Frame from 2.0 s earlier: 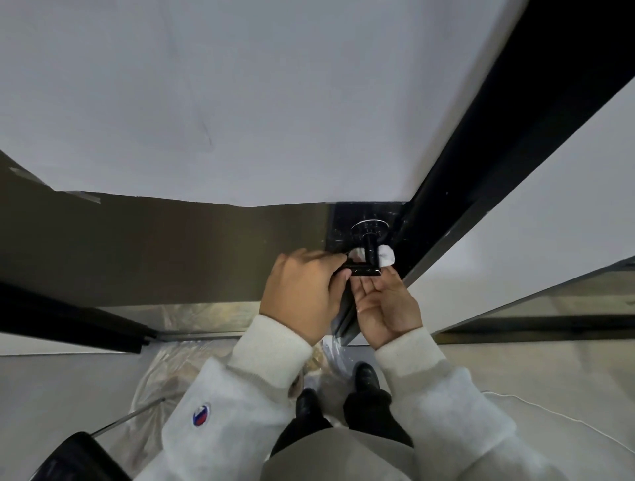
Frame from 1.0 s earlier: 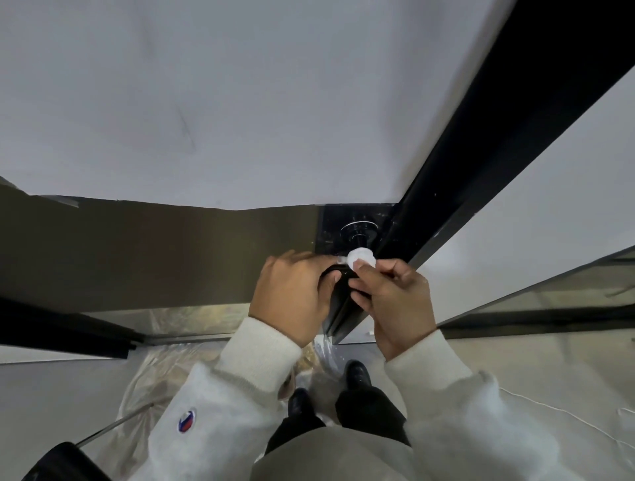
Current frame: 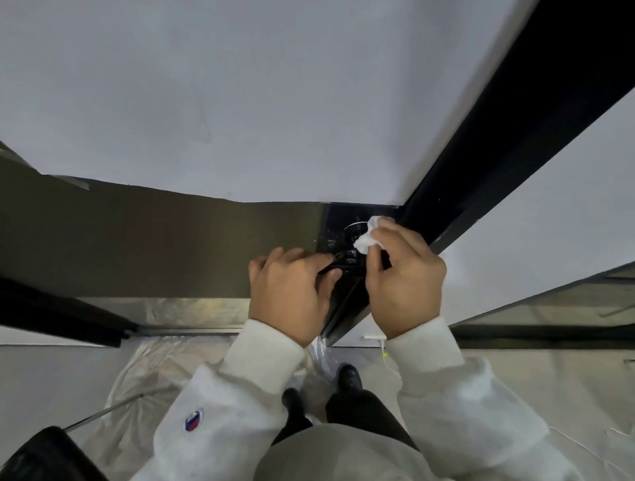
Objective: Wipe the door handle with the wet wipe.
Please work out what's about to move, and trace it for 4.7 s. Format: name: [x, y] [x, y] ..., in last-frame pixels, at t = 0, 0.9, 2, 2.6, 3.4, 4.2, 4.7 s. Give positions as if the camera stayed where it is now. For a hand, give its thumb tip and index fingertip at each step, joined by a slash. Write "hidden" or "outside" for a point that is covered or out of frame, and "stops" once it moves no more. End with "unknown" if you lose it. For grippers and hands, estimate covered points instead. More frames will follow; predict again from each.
white wet wipe: [368, 236] [361, 278] [334, 247] [326, 256] [327, 260] [358, 255] [344, 254]
left hand: [336, 266]/[333, 259] [303, 250]/[282, 233] [327, 243]/[321, 247] [324, 249]/[312, 266] [340, 270]/[333, 268] [372, 288]/[364, 259] [343, 269]/[343, 272]
right hand: [380, 243]/[371, 235] [368, 284]/[371, 284] [339, 279]/[334, 276] [344, 304]/[340, 302] [345, 301]/[339, 302] [375, 287]/[370, 269] [344, 270]/[343, 259]

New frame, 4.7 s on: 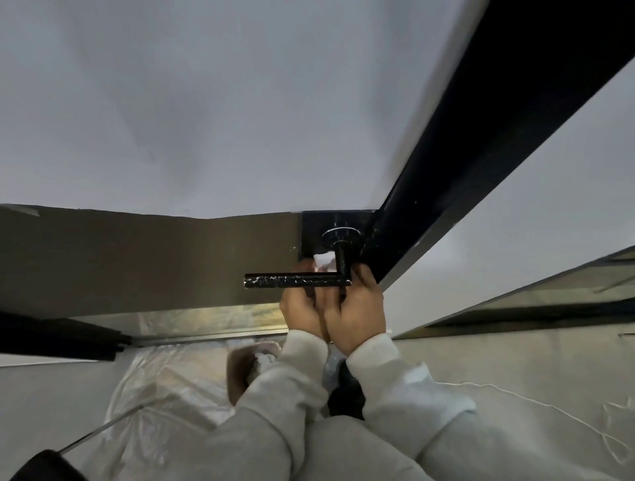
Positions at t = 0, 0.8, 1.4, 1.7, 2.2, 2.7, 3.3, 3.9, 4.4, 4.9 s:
white wet wipe: [325, 261] [321, 260] [355, 269] [341, 253] [340, 260] [319, 237] [339, 244] [306, 250] [340, 293] [329, 251]
left hand: [325, 276]/[326, 279] [319, 271]/[316, 268] [289, 302]/[296, 275] [275, 273]/[275, 271] [281, 272]/[284, 272] [300, 271]/[301, 269] [300, 273]/[300, 266] [300, 276]/[302, 272] [301, 275]/[305, 265] [312, 277]/[315, 269]
right hand: [325, 278]/[325, 265] [333, 278]/[332, 277] [366, 269]/[355, 257] [351, 262]/[343, 244] [346, 284]/[336, 263] [332, 255]/[325, 236] [360, 241]/[354, 244] [315, 254]/[311, 252] [356, 298]/[359, 292] [348, 258]/[341, 247]

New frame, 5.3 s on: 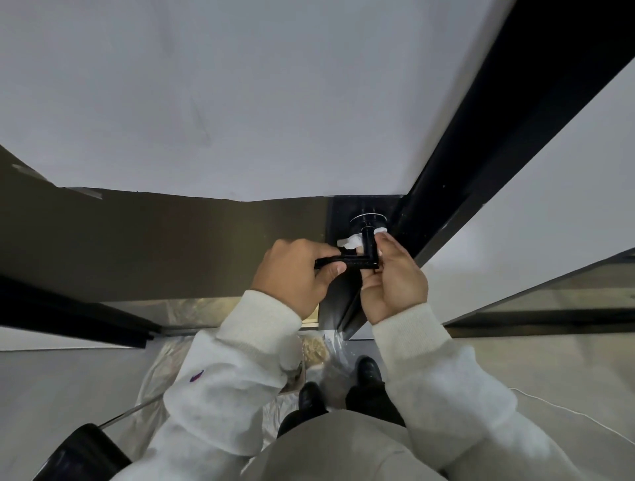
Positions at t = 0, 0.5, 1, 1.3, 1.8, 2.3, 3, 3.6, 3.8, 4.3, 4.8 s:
white wet wipe: [357, 240] [377, 243] [357, 243] [361, 251] [357, 236] [356, 243] [355, 254] [359, 270] [348, 265] [262, 280] [301, 266]
left hand: [343, 258]/[343, 247] [319, 255]/[317, 247] [318, 260]/[321, 253] [294, 255]/[278, 231] [307, 267]/[288, 241] [295, 288]/[247, 264] [372, 280]/[345, 240] [382, 288]/[367, 261] [354, 301]/[344, 274] [302, 294]/[294, 277] [287, 266]/[281, 255]
right hand: [374, 239]/[374, 235] [377, 256]/[375, 244] [373, 246]/[353, 241] [382, 275]/[352, 246] [383, 257]/[366, 255] [357, 262]/[300, 274] [378, 263]/[364, 257] [375, 282]/[360, 264] [347, 270]/[343, 253] [255, 271]/[264, 272] [321, 273]/[311, 271]

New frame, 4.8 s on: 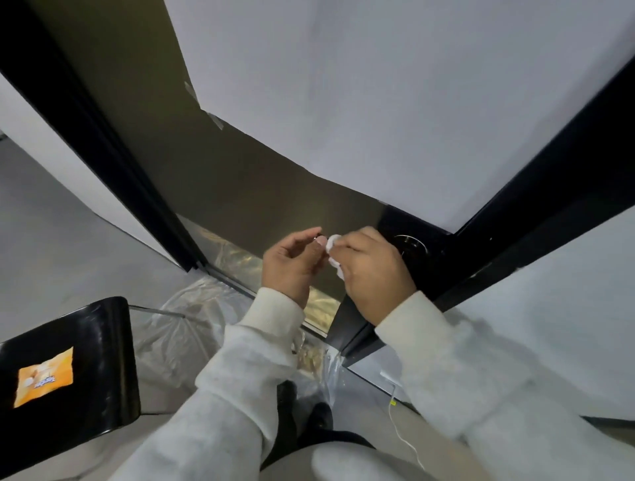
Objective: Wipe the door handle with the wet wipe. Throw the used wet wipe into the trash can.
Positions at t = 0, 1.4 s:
white wet wipe: [333, 250] [268, 340]
left hand: [322, 244]/[322, 233] [269, 355]/[265, 350]
right hand: [347, 265]/[338, 258] [272, 344]/[272, 340]

